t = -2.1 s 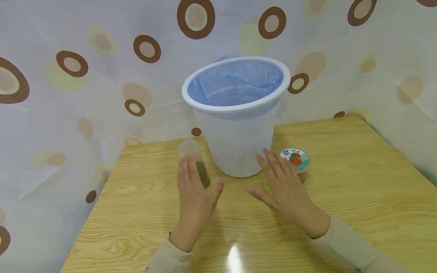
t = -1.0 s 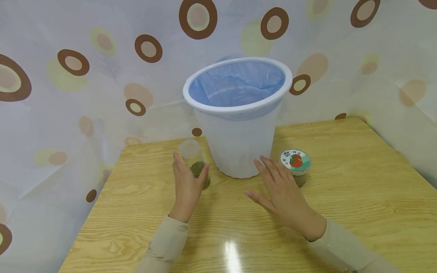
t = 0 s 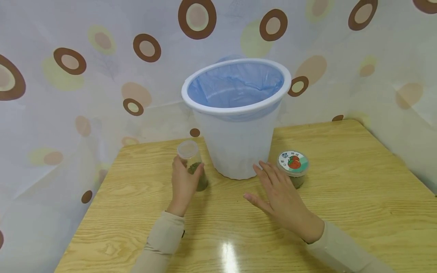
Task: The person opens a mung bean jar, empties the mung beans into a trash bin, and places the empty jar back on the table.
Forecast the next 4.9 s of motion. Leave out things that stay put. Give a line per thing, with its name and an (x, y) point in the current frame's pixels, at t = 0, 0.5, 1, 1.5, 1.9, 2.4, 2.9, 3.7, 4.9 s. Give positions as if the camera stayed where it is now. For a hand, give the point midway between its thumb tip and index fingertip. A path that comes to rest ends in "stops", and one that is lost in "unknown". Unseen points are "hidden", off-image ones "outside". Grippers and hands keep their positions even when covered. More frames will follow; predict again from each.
clear plastic jar of mung beans: (194, 167) (195, 168) (200, 170) (216, 174) (227, 180) (233, 184) stops
translucent round jar lid: (188, 149) (190, 150) (200, 150) (221, 159) (237, 168) (245, 172) (249, 176) (249, 180) (248, 176)
left hand: (200, 159) (202, 160) (210, 160) (225, 166) (236, 175) (242, 181) stops
right hand: (254, 179) (255, 180) (257, 178) (260, 171) (261, 165) (252, 170) (250, 175) (247, 179) (250, 174)

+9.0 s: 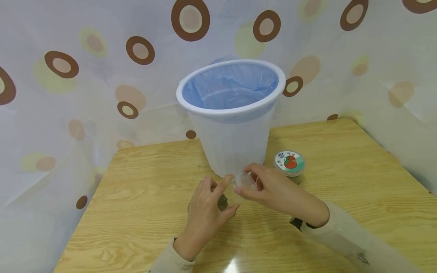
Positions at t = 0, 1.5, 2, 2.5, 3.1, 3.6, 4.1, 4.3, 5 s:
clear plastic jar of mung beans: (231, 193) (227, 193) (224, 191) (218, 187) (209, 183) (205, 182) stops
translucent round jar lid: (246, 183) (241, 184) (239, 181) (242, 175) (240, 177) (237, 185) (236, 189) (235, 190) (234, 192)
left hand: (240, 191) (237, 190) (234, 188) (227, 184) (218, 179) (214, 179) stops
right hand: (243, 181) (242, 184) (242, 182) (243, 174) (241, 176) (241, 184) (240, 188) (238, 189) (237, 190)

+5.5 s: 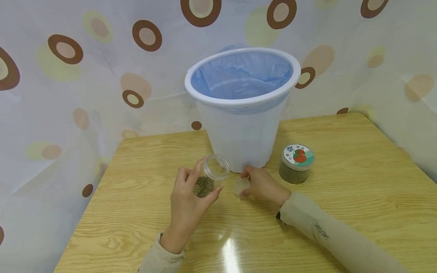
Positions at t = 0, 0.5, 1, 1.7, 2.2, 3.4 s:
clear plastic jar of mung beans: (210, 177) (209, 177) (210, 176) (206, 171) (192, 159) (188, 144)
left hand: (219, 173) (219, 173) (220, 172) (216, 167) (204, 156) (199, 142)
right hand: (245, 184) (243, 186) (244, 187) (244, 187) (245, 184) (301, 76)

